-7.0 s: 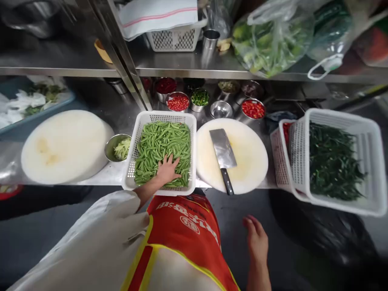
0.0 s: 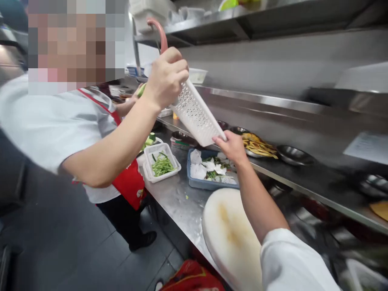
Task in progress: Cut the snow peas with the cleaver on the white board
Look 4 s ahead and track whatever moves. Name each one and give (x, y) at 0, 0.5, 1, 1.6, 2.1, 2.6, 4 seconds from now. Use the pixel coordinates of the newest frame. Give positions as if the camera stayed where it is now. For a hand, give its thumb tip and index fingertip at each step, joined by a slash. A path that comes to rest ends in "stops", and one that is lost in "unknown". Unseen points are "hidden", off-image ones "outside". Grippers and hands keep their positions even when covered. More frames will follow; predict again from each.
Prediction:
empty white plastic basket: (197, 113) outside hidden hidden outside outside outside
left hand: (175, 64)/(179, 65) (221, 168)/(219, 172) unknown
right hand: (212, 137)/(218, 137) outside unknown

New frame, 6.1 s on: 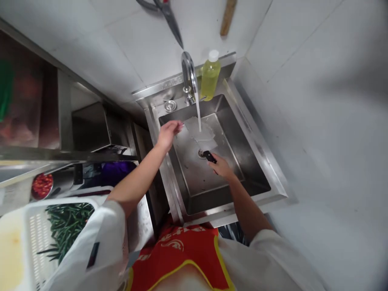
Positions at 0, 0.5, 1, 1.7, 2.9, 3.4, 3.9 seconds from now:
cleaver with black handle: (202, 141) (202, 151) (201, 148) (191, 134) (209, 135) (207, 120) (209, 103)
left hand: (177, 121)/(180, 124) (202, 101)/(203, 113) unknown
right hand: (208, 162)/(207, 155) (199, 174)/(200, 170) (199, 173)/(202, 166) (206, 158)/(205, 150) (209, 157)/(211, 163) (207, 146)/(209, 151) (209, 136)/(210, 141)

